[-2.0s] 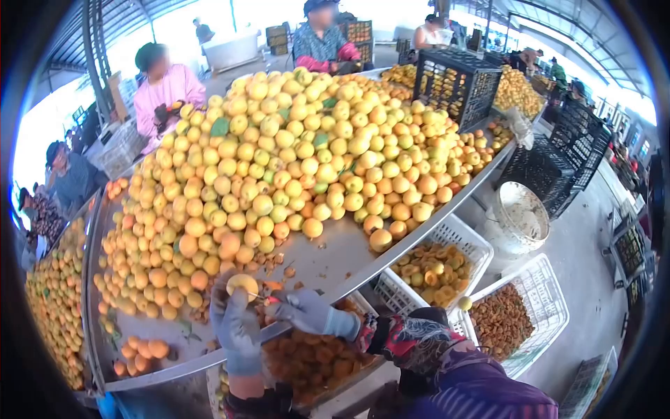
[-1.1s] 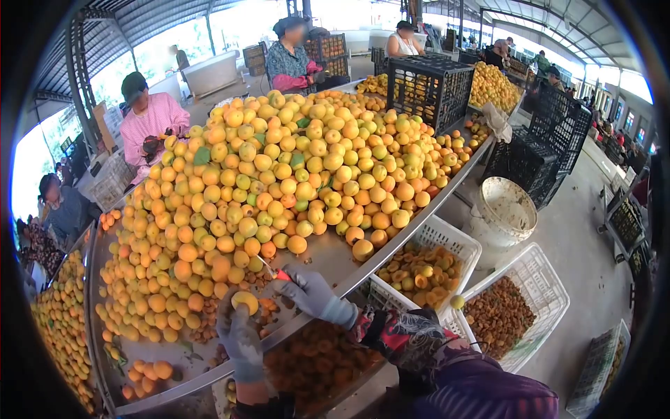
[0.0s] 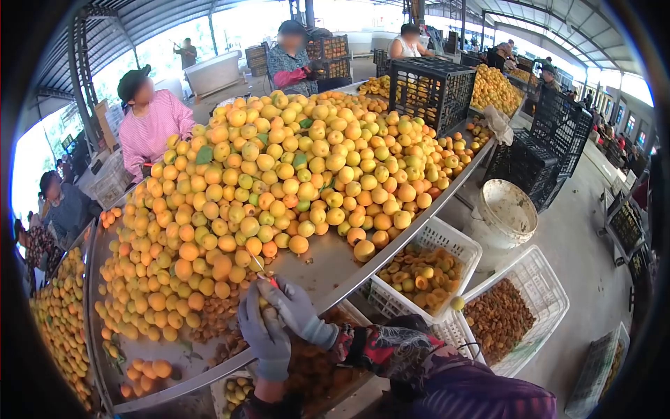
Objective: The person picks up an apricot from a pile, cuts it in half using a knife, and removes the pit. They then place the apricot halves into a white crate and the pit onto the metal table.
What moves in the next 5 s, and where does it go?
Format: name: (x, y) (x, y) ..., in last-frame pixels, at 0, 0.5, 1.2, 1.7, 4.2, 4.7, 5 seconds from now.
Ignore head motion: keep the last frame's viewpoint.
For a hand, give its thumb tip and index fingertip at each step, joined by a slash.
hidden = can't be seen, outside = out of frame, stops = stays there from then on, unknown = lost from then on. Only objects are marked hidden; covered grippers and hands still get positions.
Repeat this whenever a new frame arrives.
red-handled curved knife: (269, 279) (273, 282) (286, 272) (294, 265) hidden (323, 254) (315, 261)
yellow-orange apricot: (266, 304) (266, 307) (265, 310) (291, 285) (276, 307) (292, 317) (292, 315)
left hand: (270, 309)/(253, 286) (267, 310)/(255, 290) (242, 310)/(261, 299) (296, 324)/(277, 307) (275, 320)/(270, 297) (305, 326)/(293, 297) (305, 330)/(292, 302)
right hand: (263, 286)/(267, 294) (264, 288)/(276, 294) (270, 277)/(267, 281) (292, 266)/(282, 270) (310, 253)/(303, 253) (322, 246)/(296, 264) (295, 270)/(284, 279)

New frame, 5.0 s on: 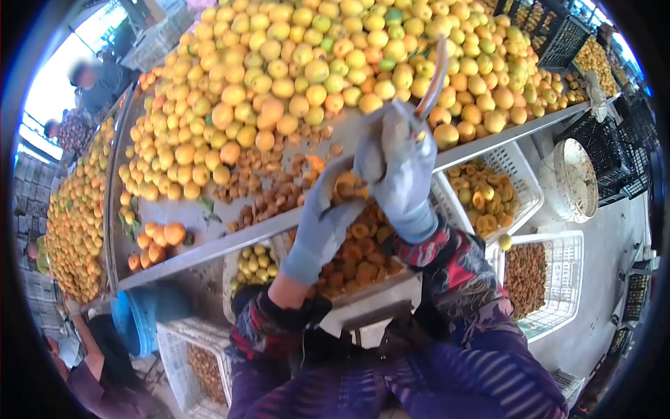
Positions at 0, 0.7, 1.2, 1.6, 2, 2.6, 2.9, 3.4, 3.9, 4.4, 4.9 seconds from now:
red-handled curved knife: (421, 115) (379, 123) (404, 122) (383, 122) (407, 113) (407, 124) (449, 114) (491, 93) (376, 101) (369, 102) (367, 100)
yellow-orange apricot: (350, 186) (345, 186) (342, 186) (338, 184) (345, 182) (348, 182) (315, 186) (295, 183) hidden hidden hidden
orange apricot: (370, 104) (370, 104) (370, 104) (370, 104) (370, 104) (370, 104) (370, 104) (370, 104) (368, 103) (357, 106) (344, 110)
left hand: (361, 210)/(354, 169) (353, 203)/(348, 167) (352, 205)/(341, 164) (349, 203)/(341, 162) (357, 200)/(345, 164) (344, 180)/(343, 164) (289, 158)/(327, 168) (270, 161)/(301, 160) (377, 228)/(385, 204) (361, 196)/(363, 181) (312, 167)/(312, 149)
right hand: (391, 119)/(364, 130) (356, 127)/(343, 138) (374, 124)/(361, 125) (367, 125)/(356, 121) (405, 101)/(375, 124) (419, 103)/(392, 122) (467, 92)/(442, 100) (473, 82)/(469, 90) (371, 112)/(381, 103) (369, 108)/(372, 98) (351, 116)/(351, 100)

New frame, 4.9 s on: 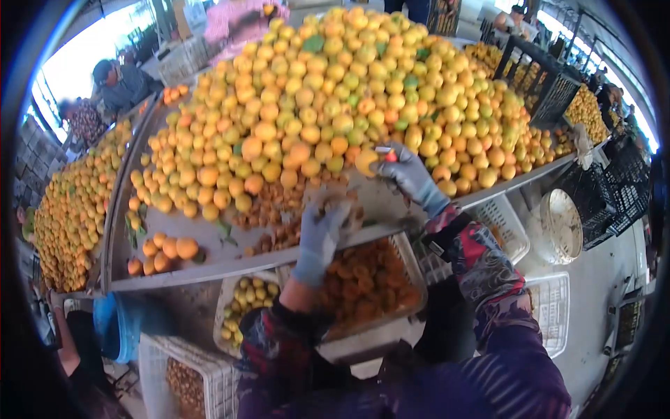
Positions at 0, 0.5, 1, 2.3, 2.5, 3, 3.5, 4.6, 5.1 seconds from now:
red-handled curved knife: (388, 155) (379, 182) (366, 194) (359, 207) (356, 206) (368, 193) (356, 211) (343, 209) (344, 213)
orange apricot: (367, 161) (335, 185) (342, 194) (341, 203) (338, 203) (325, 188) (329, 190) (319, 186) (314, 185)
left hand: (342, 205)/(342, 190) (335, 197)/(327, 168) (349, 211)/(341, 176) (351, 212)/(343, 190) (348, 212)/(340, 194) (326, 195)/(323, 169) (331, 199)/(328, 172) (311, 183)/(317, 179) (293, 178)/(323, 184)
right hand: (375, 167)/(374, 154) (368, 193)/(366, 189) (371, 206)/(361, 211) (350, 226)/(354, 211) (355, 220)/(358, 206) (359, 203)/(366, 194) (345, 225)/(357, 216) (338, 222)/(349, 212) (340, 227)/(350, 215)

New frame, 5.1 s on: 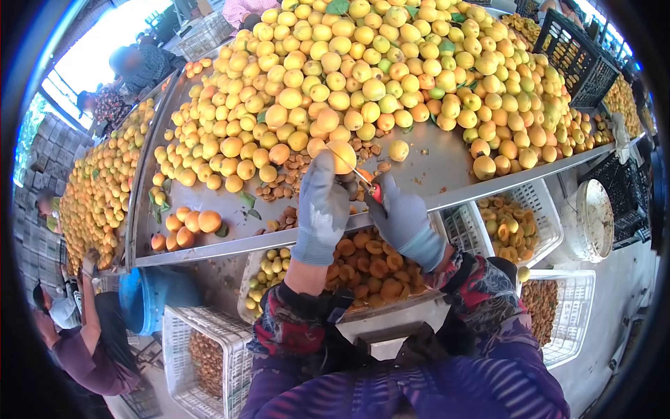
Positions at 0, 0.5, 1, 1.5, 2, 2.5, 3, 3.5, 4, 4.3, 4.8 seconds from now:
red-handled curved knife: (373, 188) (373, 189) (374, 190) (401, 164) (395, 176) (414, 156) (395, 201) (481, 140) (465, 172) (447, 167) (446, 160)
orange apricot: (338, 157) (335, 159) (329, 157) (373, 175) (379, 179) (362, 180) (348, 183) (391, 194) (394, 196) (392, 199) (388, 195)
left hand: (314, 150)/(349, 156) (308, 148)/(334, 149) (309, 155)/(333, 157) (374, 181)/(369, 153) (361, 184)/(374, 169) (330, 158)/(375, 172) (329, 166)/(347, 170) (399, 205)/(397, 168) (405, 215)/(403, 181) (408, 217)/(405, 186) (402, 213)/(399, 183)
right hand: (368, 203)/(380, 190) (371, 204)/(381, 188) (371, 203)/(381, 187) (384, 184)/(381, 157) (373, 193)/(376, 174) (405, 163)/(385, 161) (392, 223)/(380, 213) (467, 134)/(442, 145) (437, 168)/(436, 152) (427, 164)/(420, 150) (417, 156)/(413, 155)

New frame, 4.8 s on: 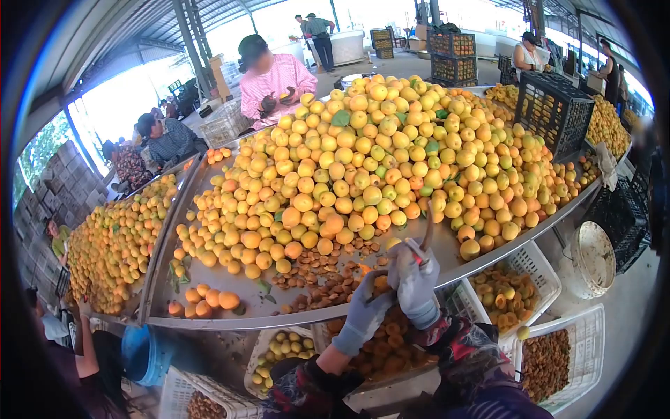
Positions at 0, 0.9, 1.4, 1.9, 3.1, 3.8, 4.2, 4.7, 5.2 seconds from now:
red-handled curved knife: (421, 252) (429, 236) (452, 231) (445, 227) (484, 209) (395, 242) (402, 247) (384, 274) (386, 267)
orange apricot: (381, 283) (388, 280) (388, 280) (392, 284) (399, 309) hidden hidden hidden hidden
pale yellow apricot: (394, 245) (394, 245) (394, 245) (394, 245) (394, 245) (380, 249) (357, 260) (356, 265) (359, 268)
left hand: (393, 295)/(390, 273) (399, 290)/(392, 263) (397, 291)/(392, 264) (398, 299)/(392, 266) (407, 309)/(408, 294) (362, 267)/(364, 258) (356, 268)/(354, 239) (350, 273)/(360, 246) (356, 277)/(368, 250)
right hand: (398, 253)/(396, 251) (432, 222)/(414, 237) (449, 220)/(424, 230) (444, 219)/(420, 232) (474, 203)/(468, 210) (384, 263)/(380, 239) (395, 258)/(388, 255) (379, 282)/(374, 290) (386, 272)/(377, 286)

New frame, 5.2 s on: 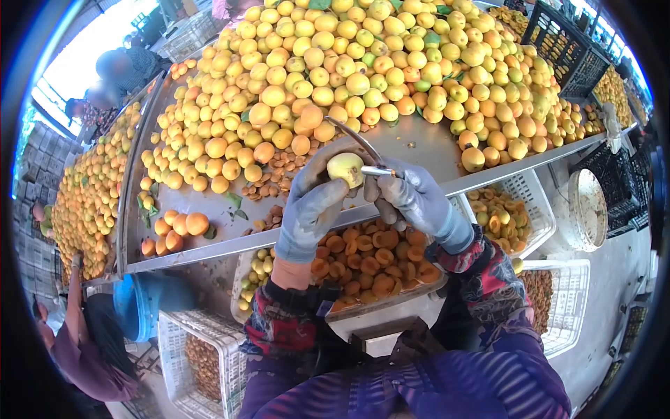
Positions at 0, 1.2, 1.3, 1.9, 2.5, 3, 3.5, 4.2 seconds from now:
red-handled curved knife: (383, 170) (368, 178) (367, 176) (389, 138) (374, 168) (374, 174) (371, 180) (362, 188)
left hand: (341, 182)/(357, 144) (350, 178)/(354, 159) (351, 176)/(354, 158) (343, 165)/(348, 145) (347, 172)/(348, 148) (359, 179)/(356, 159) (325, 167)/(342, 139) (333, 166)/(338, 142)
right hand: (384, 177)/(369, 196) (360, 194)/(370, 174) (360, 192)/(371, 171) (381, 151)/(397, 138) (369, 183)/(373, 161) (363, 198)/(361, 196) (357, 191)/(369, 179) (350, 198)/(362, 183)

